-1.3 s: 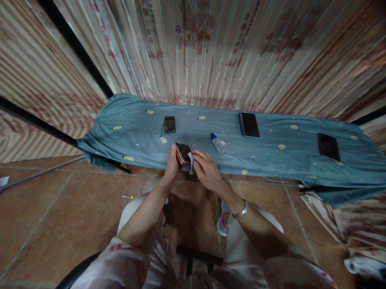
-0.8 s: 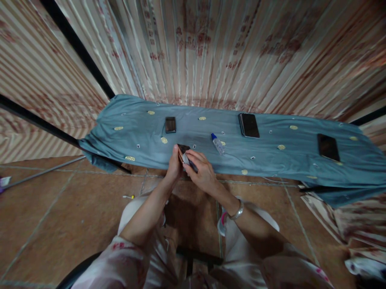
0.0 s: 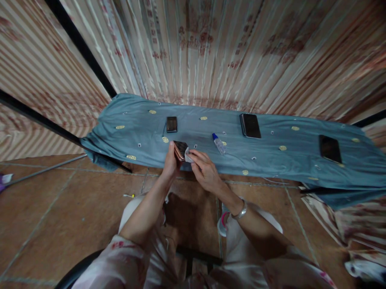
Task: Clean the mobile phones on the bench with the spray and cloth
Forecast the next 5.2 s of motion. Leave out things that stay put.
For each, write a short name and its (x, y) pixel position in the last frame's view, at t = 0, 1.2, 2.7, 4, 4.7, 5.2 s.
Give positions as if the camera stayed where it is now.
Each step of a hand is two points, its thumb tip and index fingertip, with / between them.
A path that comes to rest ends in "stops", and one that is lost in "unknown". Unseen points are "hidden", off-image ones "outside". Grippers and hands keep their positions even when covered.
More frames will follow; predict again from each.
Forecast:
rose-gold and black flip phone: (181, 151) (187, 155) (198, 167) (193, 157) (189, 153) (190, 154)
small white cleaning cloth: (188, 155) (192, 155) (196, 152) (190, 153) (192, 152) (192, 150)
left hand: (172, 139)/(182, 144) (180, 143)/(186, 150) (198, 155)/(192, 151) (183, 144)/(186, 150) stops
right hand: (193, 163)/(184, 155) (195, 162)/(185, 152) (200, 151)/(193, 152) (189, 165)/(186, 150) (196, 158)/(188, 152) (192, 159)/(187, 150)

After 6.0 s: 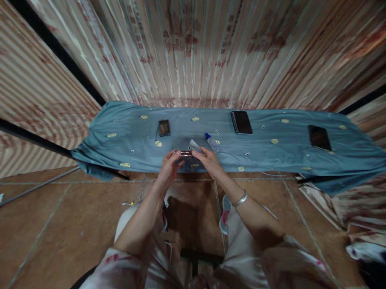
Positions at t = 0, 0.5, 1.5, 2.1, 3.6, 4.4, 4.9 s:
rose-gold and black flip phone: (186, 155) (194, 154) (190, 149) (191, 151) (187, 148) (182, 142) (190, 147)
small white cleaning cloth: (195, 145) (198, 140) (184, 144) (192, 137) (191, 144) (188, 150) (197, 145)
left hand: (181, 152)/(178, 152) (191, 157)/(190, 155) (188, 154)/(187, 157) (190, 155)/(192, 159) (188, 152)/(192, 151) (177, 147)/(184, 151) (188, 153)/(192, 155)
right hand: (192, 151)/(190, 149) (198, 145)/(195, 146) (189, 156)/(184, 145) (190, 155)/(194, 139) (184, 163)/(188, 142) (181, 167)/(186, 147) (192, 154)/(195, 139)

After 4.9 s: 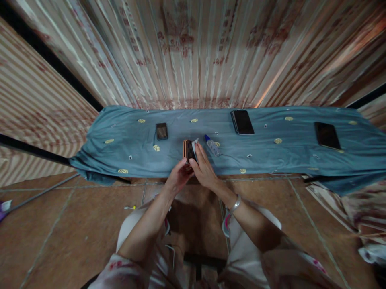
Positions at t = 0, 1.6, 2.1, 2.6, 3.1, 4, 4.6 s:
rose-gold and black flip phone: (189, 151) (196, 158) (188, 158) (184, 159) (182, 159) (186, 165) (193, 171)
small white cleaning cloth: (195, 149) (203, 148) (199, 160) (195, 166) (193, 164) (195, 162) (195, 159)
left hand: (187, 157)/(190, 159) (192, 163)/(195, 160) (180, 155)/(179, 155) (174, 150)/(179, 155) (174, 151)/(183, 154) (177, 156)/(187, 158) (189, 160)/(194, 162)
right hand: (190, 159)/(194, 143) (207, 149)/(198, 145) (205, 150)/(193, 152) (199, 156)/(189, 157) (195, 160)/(186, 157) (196, 161)/(190, 156) (198, 158)/(191, 156)

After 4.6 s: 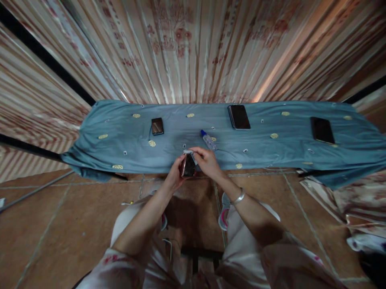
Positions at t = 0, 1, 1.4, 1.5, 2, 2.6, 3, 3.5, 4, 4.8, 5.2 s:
rose-gold and black flip phone: (188, 166) (184, 162) (185, 162) (185, 162) (185, 160) (187, 161) (193, 163) (188, 164) (175, 165) stops
small white cleaning cloth: (191, 154) (184, 154) (185, 155) (186, 155) (186, 154) (188, 147) (183, 145) (177, 143) (172, 140) (185, 140) (175, 149)
left hand: (184, 155)/(189, 157) (176, 153)/(185, 152) (177, 152)/(185, 152) (177, 152)/(185, 152) (177, 152)/(185, 152) (178, 156)/(191, 159) (182, 163)/(197, 167) (177, 164)/(194, 167) (163, 166)/(179, 164) (162, 164)/(178, 163) (163, 164)/(173, 161)
right hand: (194, 154)/(186, 152) (183, 174)/(179, 152) (183, 174)/(180, 152) (183, 174)/(180, 152) (185, 172)/(181, 152) (197, 150)/(193, 148) (200, 139)/(198, 144) (195, 131)/(194, 142) (175, 142)/(171, 139) (189, 143)/(183, 141) (174, 161)/(166, 154)

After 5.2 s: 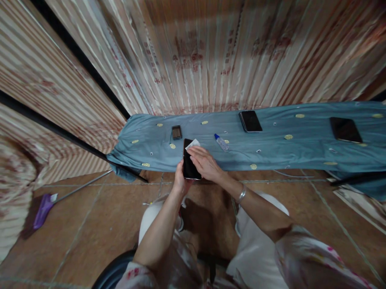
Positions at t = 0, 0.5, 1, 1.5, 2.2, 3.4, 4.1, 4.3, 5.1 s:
rose-gold and black flip phone: (191, 161) (192, 162) (198, 164) (203, 166) (198, 162) hidden (182, 153) (185, 155) (195, 155)
small white cleaning cloth: (193, 147) (189, 153) (193, 151) (197, 149) (201, 149) (186, 163) (191, 160) (193, 158) (193, 162)
left hand: (183, 160)/(191, 158) (185, 160)/(193, 160) (191, 161)/(198, 160) (195, 164)/(205, 162) (189, 162)/(201, 161) unknown
right hand: (193, 157)/(185, 151) (193, 157)/(186, 154) (196, 156)/(188, 152) (199, 152)/(192, 148) (202, 150)/(198, 145) (188, 171)/(180, 169) (194, 166)/(186, 165) (196, 164)/(189, 162) (194, 169)/(185, 166)

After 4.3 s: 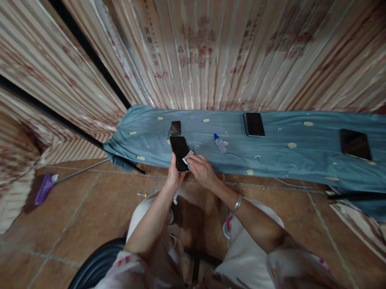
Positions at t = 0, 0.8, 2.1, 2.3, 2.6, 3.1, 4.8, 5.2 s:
rose-gold and black flip phone: (180, 153) (190, 154) (200, 169) (200, 170) (201, 170) (202, 171) (191, 158) (190, 157)
small white cleaning cloth: (188, 157) (186, 162) (196, 150) (198, 149) (199, 150) (197, 150) (197, 157) (195, 158)
left hand: (174, 154)/(185, 152) (178, 156)/(192, 161) (192, 164)/(202, 164) unknown
right hand: (190, 164)/(183, 161) (187, 168)/(179, 165) (197, 157)/(191, 150) (199, 155)/(194, 148) (202, 153)/(197, 147) (200, 154)/(194, 148) (199, 160)/(193, 155) (198, 161)/(192, 157)

